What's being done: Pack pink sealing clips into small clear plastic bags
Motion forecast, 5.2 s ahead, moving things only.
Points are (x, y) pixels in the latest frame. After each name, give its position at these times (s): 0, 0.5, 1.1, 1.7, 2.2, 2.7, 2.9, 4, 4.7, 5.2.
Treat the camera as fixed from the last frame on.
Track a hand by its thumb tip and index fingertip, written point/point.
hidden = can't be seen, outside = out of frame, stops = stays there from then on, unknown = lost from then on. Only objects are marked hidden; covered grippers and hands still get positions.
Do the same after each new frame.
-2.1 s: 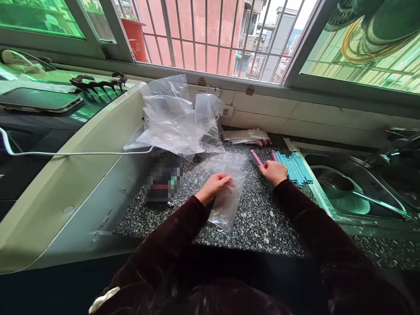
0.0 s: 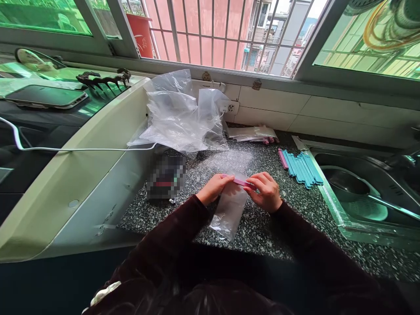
small clear plastic bag: (229, 210) (229, 208) (232, 210) (234, 208) (235, 208) (236, 209) (236, 208) stops
left hand: (238, 176)/(239, 185) (239, 185)/(240, 184) (232, 171)/(234, 184) (230, 172)/(235, 184) (231, 170)/(237, 181) (231, 169)/(238, 179) (232, 169)/(239, 179) (230, 168)/(239, 178) (230, 167)/(235, 176) (231, 168)/(234, 176)

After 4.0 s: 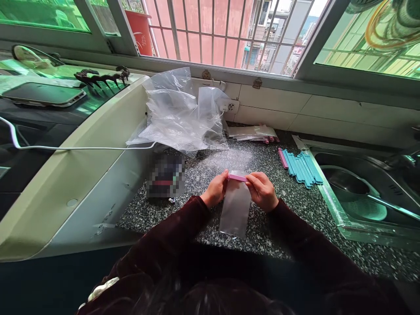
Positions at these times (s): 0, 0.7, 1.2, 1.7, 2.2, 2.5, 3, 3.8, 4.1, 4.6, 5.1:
pink sealing clip: (237, 178) (238, 177) (240, 177) (243, 177) (247, 177) (249, 177) (252, 177) (258, 174) stops
small clear plastic bag: (235, 206) (235, 205) (236, 205) (236, 203) (235, 202) (234, 202) (233, 200) (231, 197) (231, 196) stops
left hand: (230, 167)/(239, 177) (230, 166)/(235, 176) (231, 167)/(234, 175) (229, 168)/(235, 173) (227, 168)/(233, 174) (227, 166)/(232, 174) (225, 165)/(231, 173) (221, 162)/(228, 170) (220, 163)/(229, 168) (218, 163)/(225, 169) (217, 161)/(224, 168)
right hand: (247, 183)/(242, 177) (248, 182)/(244, 176) (250, 181)/(247, 176) (254, 180)/(251, 176) (257, 178)/(255, 175) (259, 177)/(258, 175) (263, 177)/(261, 175) (269, 175)/(267, 171) stops

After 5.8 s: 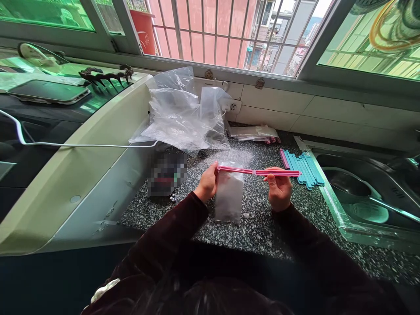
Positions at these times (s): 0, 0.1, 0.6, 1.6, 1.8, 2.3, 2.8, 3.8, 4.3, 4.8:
pink sealing clip: (257, 172) (256, 172) (256, 176) (259, 177) (264, 175) (263, 174) (262, 178) (258, 180) (255, 180) (254, 181)
small clear plastic bag: (229, 193) (228, 193) (228, 196) (231, 197) (233, 197) (236, 195) (238, 199) (234, 202) stops
left hand: (218, 160)/(225, 167) (217, 161)/(224, 167) (218, 163)/(226, 168) (232, 166)/(231, 172) (236, 174)/(235, 172) (236, 175)/(236, 174) (238, 177)/(239, 179) (237, 174)/(236, 178) (235, 172)/(232, 178) (234, 171)/(231, 177)
right hand: (269, 174)/(267, 171) (268, 174)/(267, 171) (255, 179)/(258, 172) (253, 179)/(254, 178) (258, 176)/(259, 175) (257, 173)/(258, 173) (253, 179)/(254, 177) (250, 181)/(252, 180) stops

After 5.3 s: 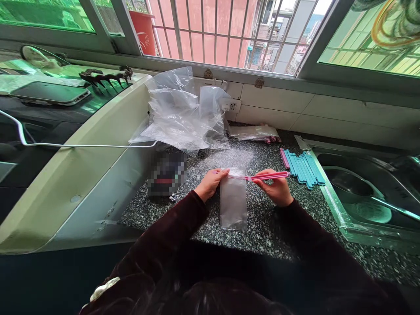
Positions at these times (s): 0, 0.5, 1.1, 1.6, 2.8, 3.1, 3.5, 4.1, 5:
pink sealing clip: (252, 179) (253, 180) (245, 176) (242, 177) (241, 177) (240, 178) (238, 179) (236, 181) (237, 183)
small clear plastic bag: (234, 200) (235, 203) (235, 208) (234, 210) (235, 208) (232, 208) (229, 209) (227, 211) (226, 211)
left hand: (232, 169)/(225, 177) (235, 172)/(226, 181) (238, 174)/(229, 184) (232, 167)/(232, 182) (236, 181)/(234, 182) (237, 180)/(231, 181) (236, 178)/(227, 180) (235, 181)/(230, 183) (235, 176)/(229, 181)
right hand: (253, 180)/(255, 179) (254, 181)/(256, 181) (249, 184)/(251, 184) (247, 184)/(250, 185) (246, 184)/(248, 184) (246, 185)/(248, 184) (243, 186)/(246, 186) (242, 187)/(245, 188) (240, 189)/(244, 189)

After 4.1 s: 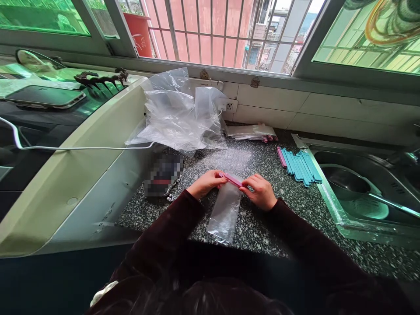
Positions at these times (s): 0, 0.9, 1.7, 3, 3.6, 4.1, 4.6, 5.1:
pink sealing clip: (233, 180) (234, 183) (233, 183) (235, 183) (239, 176) (250, 168) (242, 175) (237, 179)
small clear plastic bag: (224, 210) (224, 211) (221, 212) (223, 211) (229, 201) (237, 190) (232, 198) (226, 206)
left hand: (232, 181)/(227, 182) (232, 176)/(226, 181) (236, 182)/(232, 183) (234, 178)/(228, 181) (237, 184)/(233, 188) (238, 189)/(233, 199) (237, 183)/(236, 178) (237, 179)/(234, 179)
right hand: (239, 187)/(242, 187) (238, 188)/(241, 188) (236, 190)/(242, 193) (238, 188)/(244, 192) (244, 181)/(248, 186) (254, 174)/(256, 176) (247, 179)/(251, 183) (240, 185)/(244, 187)

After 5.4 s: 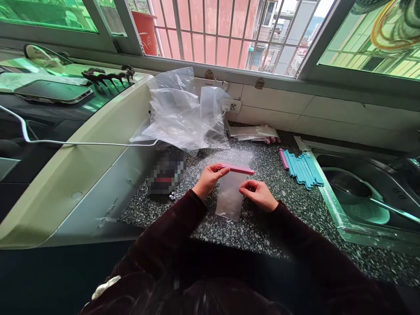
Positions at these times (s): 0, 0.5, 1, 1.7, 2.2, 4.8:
pink sealing clip: (237, 169) (236, 169) (238, 171) (238, 168) (252, 148) (269, 134)
small clear plastic bag: (232, 193) (231, 194) (229, 192) (230, 190) (240, 165) (252, 134)
left hand: (231, 169)/(230, 169) (230, 168)/(229, 167) (232, 169)/(230, 169) (238, 172)/(236, 174) (245, 160)/(241, 162) unknown
right hand: (239, 189)/(241, 191) (239, 189)/(241, 193) (248, 177)/(250, 170) (249, 173)/(250, 171) (260, 154)/(262, 155) unknown

